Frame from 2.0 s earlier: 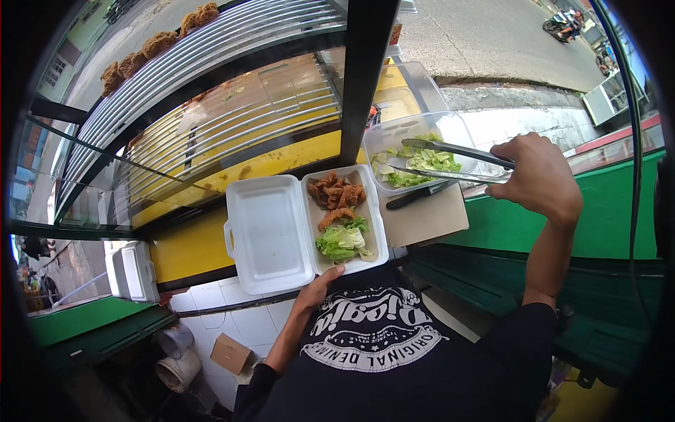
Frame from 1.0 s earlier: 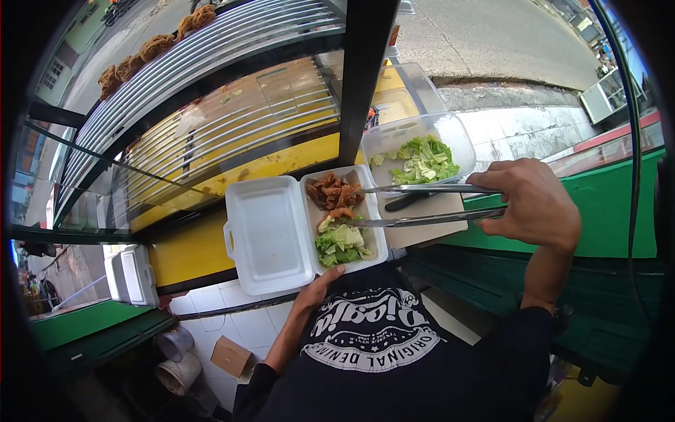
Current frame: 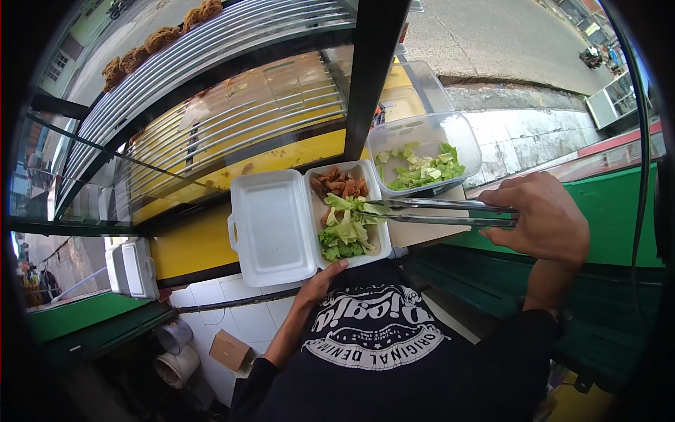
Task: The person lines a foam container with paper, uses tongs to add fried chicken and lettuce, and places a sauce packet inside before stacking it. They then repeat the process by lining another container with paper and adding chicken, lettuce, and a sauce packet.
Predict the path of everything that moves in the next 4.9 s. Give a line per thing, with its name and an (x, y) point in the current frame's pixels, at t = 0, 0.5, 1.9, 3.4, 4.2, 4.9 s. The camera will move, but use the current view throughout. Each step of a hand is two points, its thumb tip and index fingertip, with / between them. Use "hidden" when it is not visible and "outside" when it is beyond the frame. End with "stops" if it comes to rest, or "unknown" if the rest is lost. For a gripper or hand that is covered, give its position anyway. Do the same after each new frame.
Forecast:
metal tongs: (443, 212) (393, 222) (140, 175) hidden hidden (274, 117)
white foam clamshell container: (311, 223) (295, 230) (216, 260) (210, 271) (240, 246) (279, 237)
bunch of lettuce leaves: (350, 212) (331, 233) (309, 243) stops
left hand: (339, 260)/(343, 250) (328, 266)/(333, 252) (245, 289)/(255, 286) (237, 296)/(246, 285) (273, 278)/(281, 279) (309, 273)/(319, 261)
right hand: (495, 232)/(488, 203) (450, 237)/(438, 210) (193, 217)/(182, 179) (151, 175)/(123, 155) (245, 105)/(212, 67) (393, 87)/(389, 77)

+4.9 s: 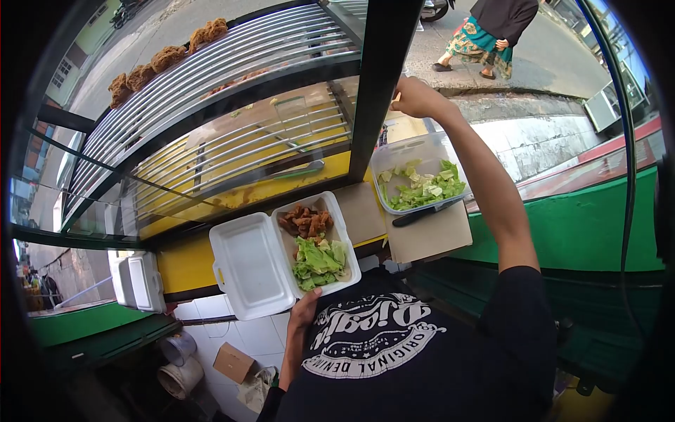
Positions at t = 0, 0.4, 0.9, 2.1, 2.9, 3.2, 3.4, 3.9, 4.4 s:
white foam clamshell container: (285, 254) (277, 266) (282, 263) (282, 261) (290, 251) (284, 254) (286, 255) (311, 241) (315, 239)
black and red sauce packet: hidden hidden (409, 117) (328, 243) (328, 243) hidden hidden hidden hidden
black and red sauce packet: hidden hidden hidden hidden (341, 232) (332, 242) (332, 242) hidden hidden
left hand: (314, 288)/(323, 277) (309, 297)/(319, 282) (316, 294)/(320, 275) (318, 293)/(322, 276) (325, 284)/(329, 267) (317, 288)/(319, 267) (323, 291)/(314, 267) (329, 275)/(311, 248) (325, 268)/(311, 247)
right hand: (393, 107)/(389, 97) (379, 140)/(355, 132) (405, 116)/(404, 105) (370, 125)/(358, 115) (356, 240)/(361, 236) (356, 232)/(359, 226) (348, 237)/(345, 236) (345, 228)/(343, 235) (349, 228)/(345, 230)

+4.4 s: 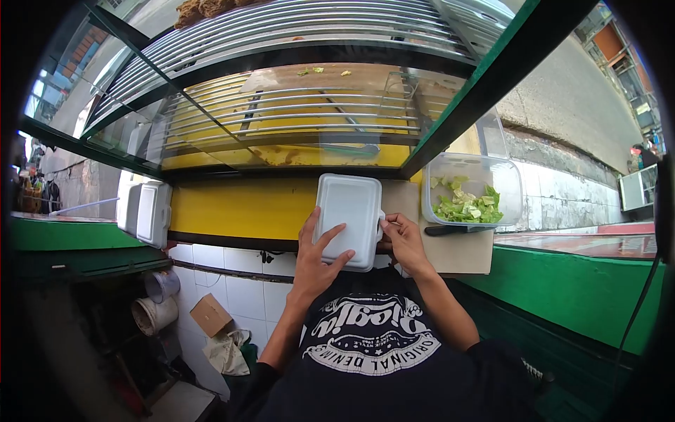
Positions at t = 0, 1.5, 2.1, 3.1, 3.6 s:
white foam clamshell container: (348, 222) (208, 241) (205, 214) (136, 243) (135, 202)
stack of open foam containers: (143, 209) (143, 209) (161, 217) (208, 211) (208, 211)
left hand: (349, 253)/(343, 228) (148, 226)/(141, 208) (134, 220)/(130, 211) (120, 235)/(122, 203) (127, 211)/(127, 207)
right hand: (383, 221)/(378, 221) (216, 235)/(233, 208) (210, 227)/(227, 201) (129, 215)/(144, 205) (144, 222)/(133, 199)

